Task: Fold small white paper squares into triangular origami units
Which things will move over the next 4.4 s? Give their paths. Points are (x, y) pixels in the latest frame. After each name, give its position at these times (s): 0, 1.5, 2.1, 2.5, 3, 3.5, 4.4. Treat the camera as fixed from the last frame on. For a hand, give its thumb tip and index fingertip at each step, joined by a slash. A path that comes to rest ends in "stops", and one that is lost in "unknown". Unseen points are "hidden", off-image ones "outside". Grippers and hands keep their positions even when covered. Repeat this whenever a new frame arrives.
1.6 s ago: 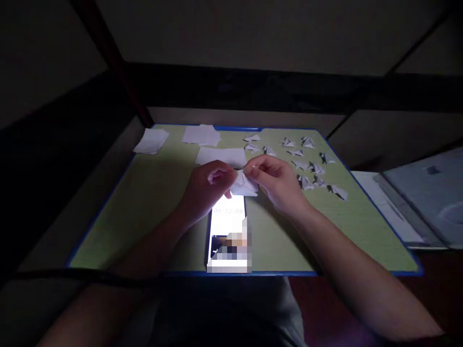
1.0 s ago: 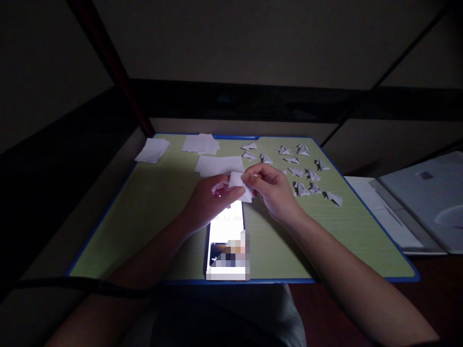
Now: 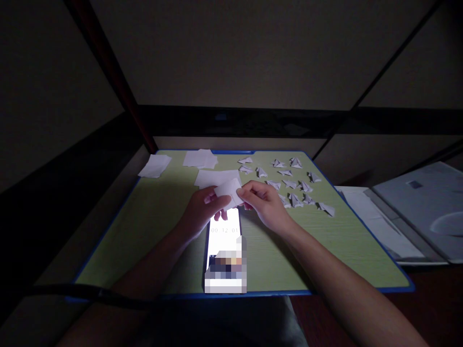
right hand: (237, 190)/(241, 201) (235, 198)/(242, 203) stops

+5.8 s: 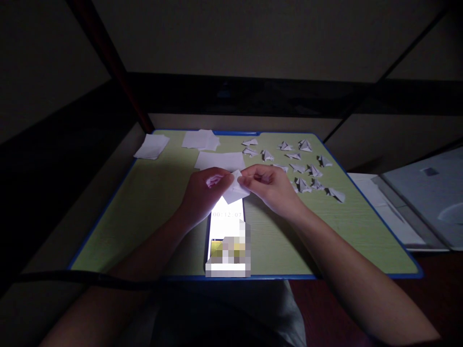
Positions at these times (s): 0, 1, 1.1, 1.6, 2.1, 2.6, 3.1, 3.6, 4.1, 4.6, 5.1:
right hand: (237, 183)/(238, 183) (239, 178)/(243, 182) (239, 177)/(243, 182) (240, 179)/(245, 184) (237, 182)/(245, 186) (229, 187)/(243, 191) (234, 188)/(245, 194) (229, 189)/(243, 194) (234, 183)/(242, 191) (238, 179)/(242, 189) (234, 185)/(242, 196)

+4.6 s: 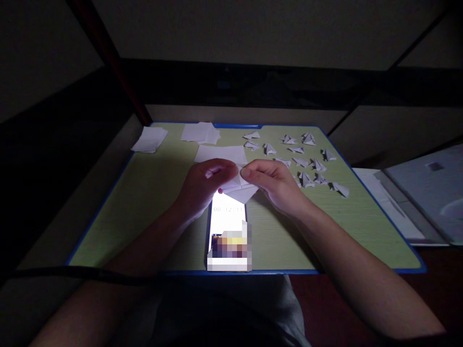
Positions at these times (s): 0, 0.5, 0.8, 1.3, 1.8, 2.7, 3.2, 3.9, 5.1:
small folded white paper: (239, 187) (237, 189) (237, 187) (243, 179) (244, 176) (245, 172) (243, 176) (244, 178) (244, 180)
left hand: (236, 172)/(236, 174) (232, 175)/(232, 178) (233, 172)/(233, 175) (232, 175)/(234, 169) (232, 173)/(241, 163) (231, 173)/(243, 161) (231, 173)/(235, 169) (233, 173)/(242, 162) (233, 174)/(244, 164)
right hand: (240, 172)/(243, 183) (235, 179)/(243, 190) (237, 177)/(244, 187) (244, 165)/(246, 178) (245, 161)/(252, 175) (248, 161)/(251, 173) (243, 165)/(246, 177) stops

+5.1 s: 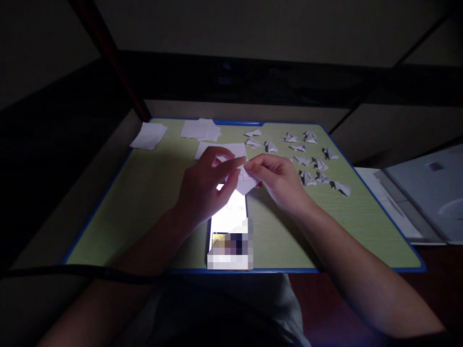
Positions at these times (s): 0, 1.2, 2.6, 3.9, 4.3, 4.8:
small folded white paper: (245, 178) (243, 183) (240, 184) stops
left hand: (234, 172)/(246, 162) (234, 175)/(236, 174) (236, 171)/(236, 177) stops
right hand: (244, 163)/(249, 177) (240, 173)/(243, 182) stops

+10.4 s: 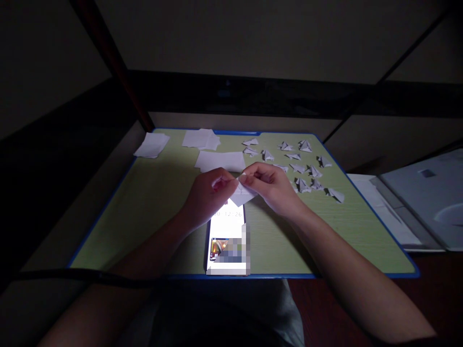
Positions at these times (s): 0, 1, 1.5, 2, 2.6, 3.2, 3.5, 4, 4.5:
small folded white paper: (242, 192) (245, 193) (240, 187) (241, 186) (241, 182) (242, 180) (241, 179) (240, 182) (241, 184)

